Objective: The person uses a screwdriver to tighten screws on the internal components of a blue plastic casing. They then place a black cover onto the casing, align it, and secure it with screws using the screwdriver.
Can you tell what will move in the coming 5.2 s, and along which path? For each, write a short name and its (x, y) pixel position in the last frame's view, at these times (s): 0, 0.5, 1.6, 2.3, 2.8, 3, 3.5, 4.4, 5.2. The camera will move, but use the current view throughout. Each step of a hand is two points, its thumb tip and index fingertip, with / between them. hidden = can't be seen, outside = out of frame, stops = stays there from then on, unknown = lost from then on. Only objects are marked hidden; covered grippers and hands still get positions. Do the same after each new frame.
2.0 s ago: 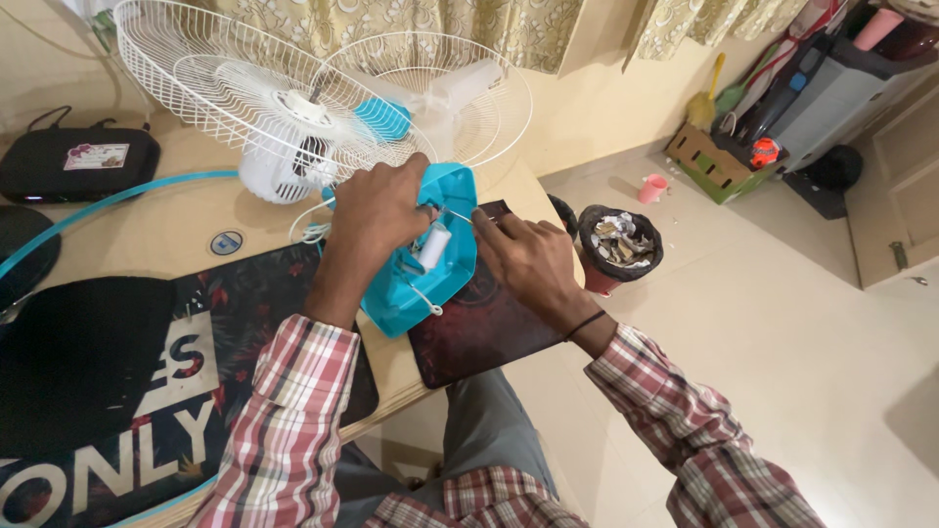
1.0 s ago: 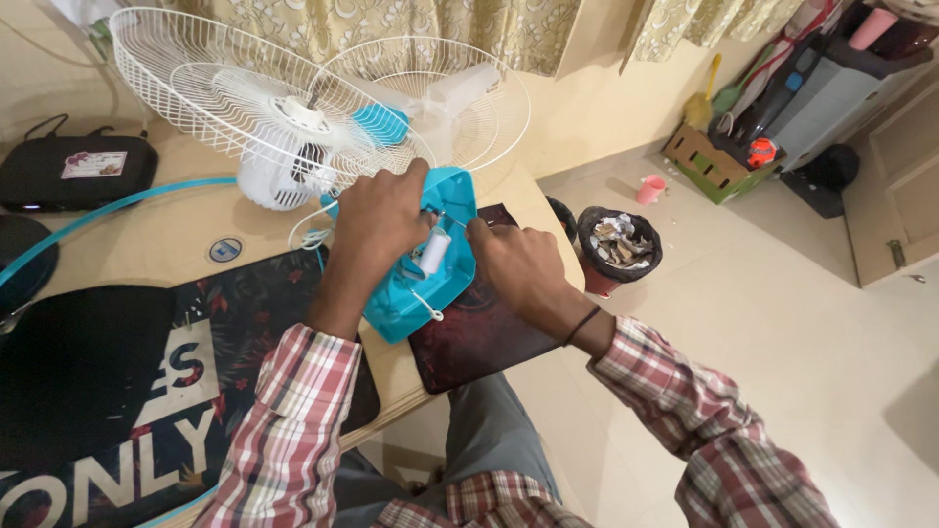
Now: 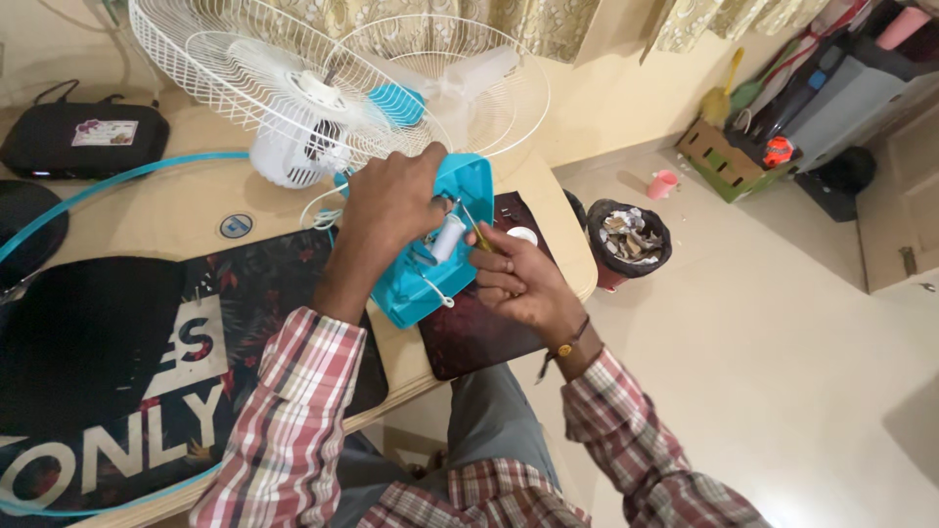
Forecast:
yellow-handled screwdriver: (478, 233) (511, 209) (486, 218) (478, 225) (481, 235) (507, 228) (498, 211) (490, 223) (484, 223)
right hand: (487, 227)/(477, 242) (521, 235)/(513, 195) (488, 238)/(491, 210) (496, 220)/(470, 244) (501, 230)/(478, 248) (515, 241)/(511, 239) (521, 240)/(500, 203) (495, 243)/(488, 208) (480, 232)/(494, 233)

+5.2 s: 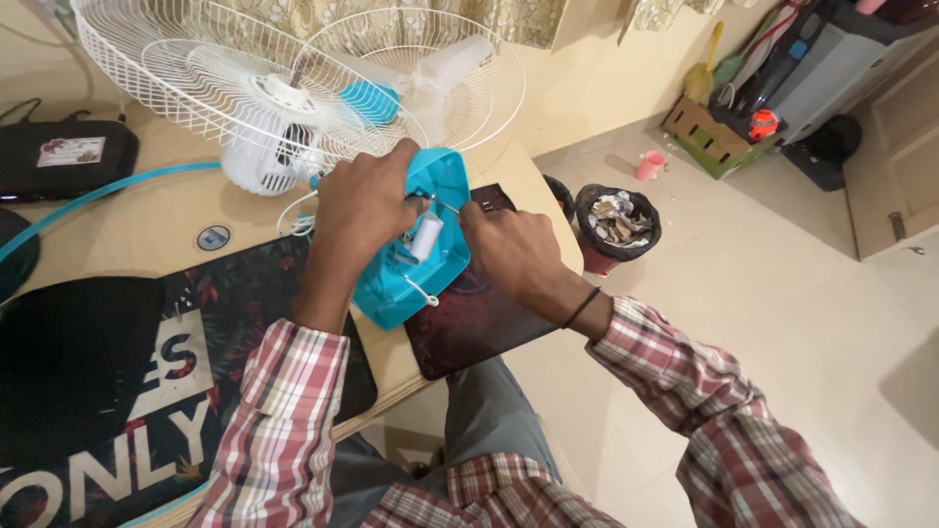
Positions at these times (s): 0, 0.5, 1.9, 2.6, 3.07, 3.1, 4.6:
right hand: (460, 225)/(475, 225) (463, 219)/(458, 242) (483, 237)/(460, 201) (477, 230)/(456, 199) (458, 218)/(436, 220) (461, 217)/(436, 226) (475, 236)/(460, 200)

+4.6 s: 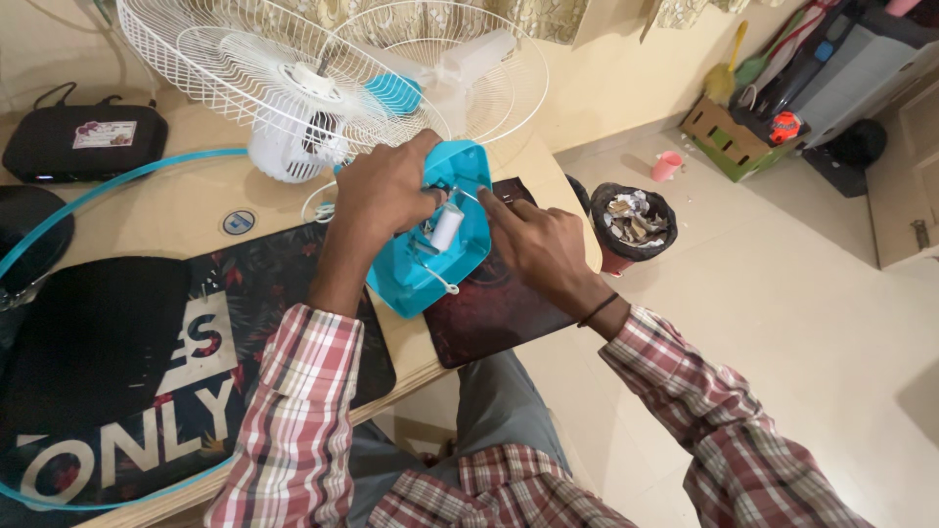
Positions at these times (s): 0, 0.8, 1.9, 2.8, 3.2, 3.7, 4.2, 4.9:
yellow-handled screwdriver: (481, 201) (481, 203) (476, 208) (536, 271) (550, 295) (533, 261) (494, 237) (497, 249)
left hand: (443, 197)/(431, 151) (444, 196)/(430, 152) (439, 197)/(427, 147) (455, 163)/(427, 120) (411, 200)/(387, 171) (398, 311)/(360, 285) (410, 271)/(362, 247) (405, 269)/(399, 267)
right hand: (494, 224)/(481, 188) (489, 223)/(478, 188) (481, 207)/(464, 228) (532, 285)/(521, 270) (543, 308)/(533, 287) (534, 275)/(539, 246) (492, 252)/(498, 230) (490, 283)/(489, 267)

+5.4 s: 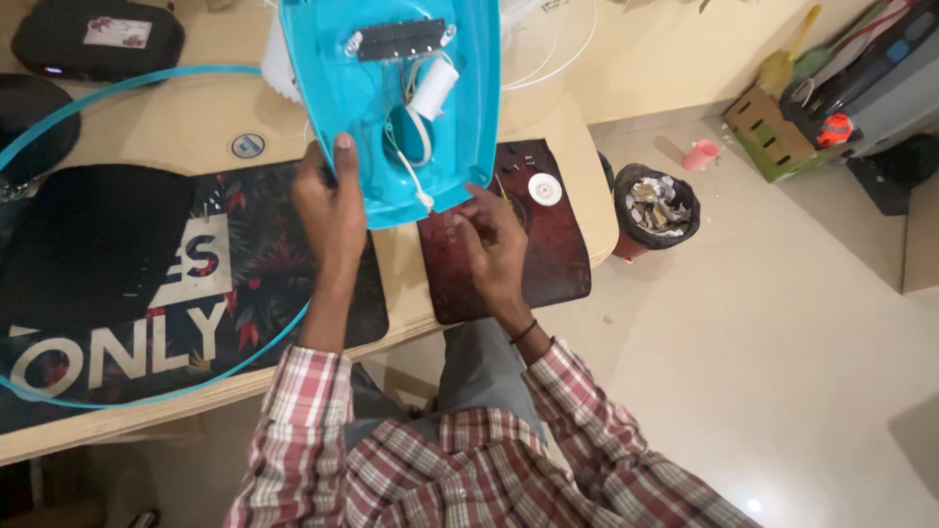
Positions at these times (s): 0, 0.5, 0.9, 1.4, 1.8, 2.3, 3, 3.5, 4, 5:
fan with blue plastic base casing: (396, 100) (425, 92) (415, 101) (406, 92) (371, 74) (313, 87) (417, 178) (394, 203) stops
black plastic cover: (103, 246) (103, 246) (103, 246) (103, 246) (103, 246) (103, 246) (103, 246) (103, 246) (88, 242) (9, 155)
left hand: (345, 140)/(353, 150) (369, 142)/(355, 133) (357, 148)/(354, 149) (339, 138)/(342, 144) (291, 115)/(295, 120) (242, 135)/(273, 139) (366, 217)/(365, 203) (339, 253)/(314, 219) (161, 278)/(136, 270) outside
right hand: (458, 223)/(470, 193) (430, 199)/(434, 192) (423, 189)/(423, 183) (415, 219)/(430, 199) (462, 274)/(467, 263) (485, 307)/(484, 305) (461, 308)/(459, 304) (424, 295)/(423, 277) (405, 307)/(402, 297) (423, 329)/(416, 321)

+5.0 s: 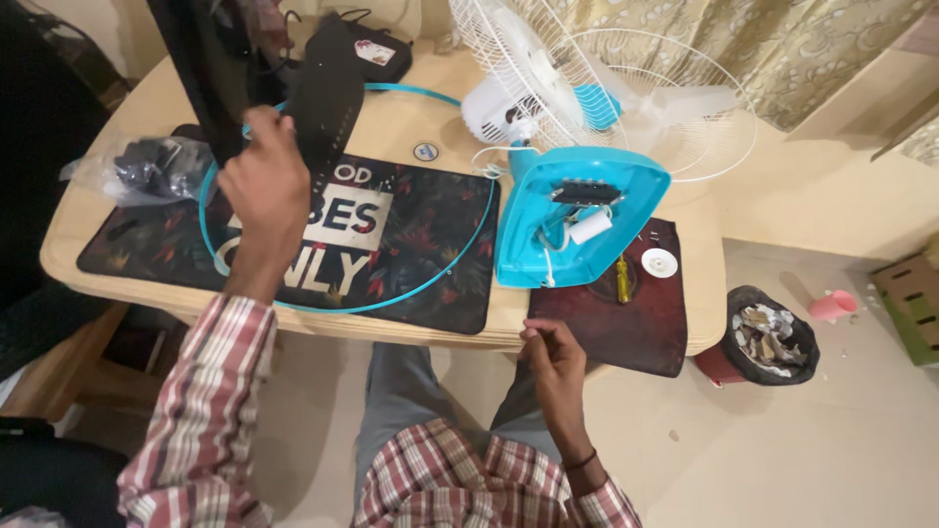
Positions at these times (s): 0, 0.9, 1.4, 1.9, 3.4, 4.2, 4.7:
fan with blue plastic base casing: (575, 216) (575, 216) (575, 216) (591, 175) (595, 182) (593, 203) (591, 195)
black plastic cover: (324, 106) (618, 248) (580, 232) (580, 222) (576, 217) (641, 304) (639, 306)
left hand: (287, 119)/(271, 121) (532, 255)/(531, 251) (510, 210)/(501, 191) (553, 192)/(542, 146) (551, 192)/(538, 154) (567, 249)/(553, 214) (589, 217)/(609, 206)
right hand: (530, 333)/(526, 325) (679, 284)/(679, 266) (644, 250)/(642, 237) (632, 238)/(630, 224) (635, 228)/(659, 219) (684, 296)/(672, 291) (686, 293)/(672, 291)

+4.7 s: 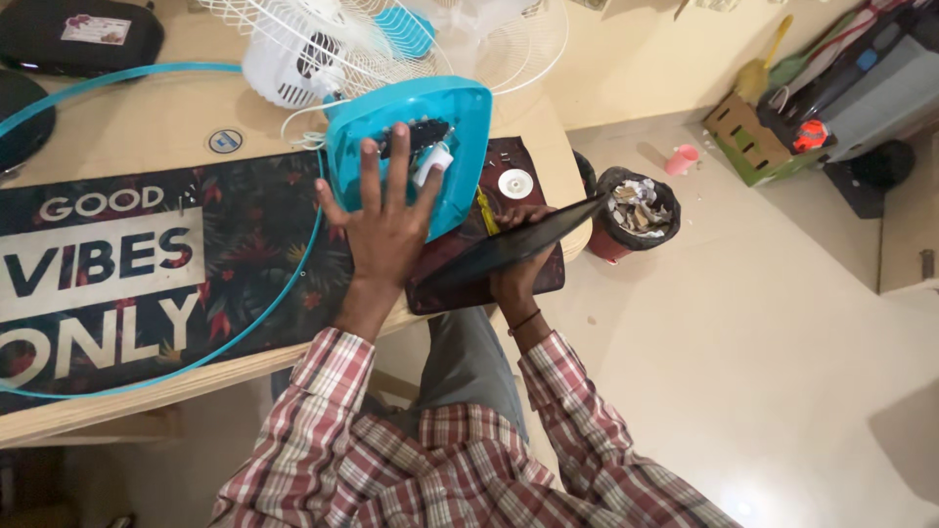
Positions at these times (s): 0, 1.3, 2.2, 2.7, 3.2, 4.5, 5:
fan with blue plastic base casing: (409, 155) (328, 116) (322, 94) (326, 95) (321, 89) (317, 76) (324, 74)
black plastic cover: (509, 245) (471, 217) (449, 200) (460, 192) (465, 188) (461, 178) (454, 171)
left hand: (419, 179)/(434, 160) (348, 156)/(328, 136) (334, 127)/(306, 95) (323, 125)/(323, 98) (351, 93)/(318, 87) (351, 83)/(333, 71) (351, 74)/(339, 68)
right hand: (545, 218)/(532, 221) (449, 187)/(432, 167) (434, 166)/(424, 158) (447, 157)/(438, 157) (446, 141)/(436, 142) (446, 136)/(435, 136) (441, 128)/(438, 130)

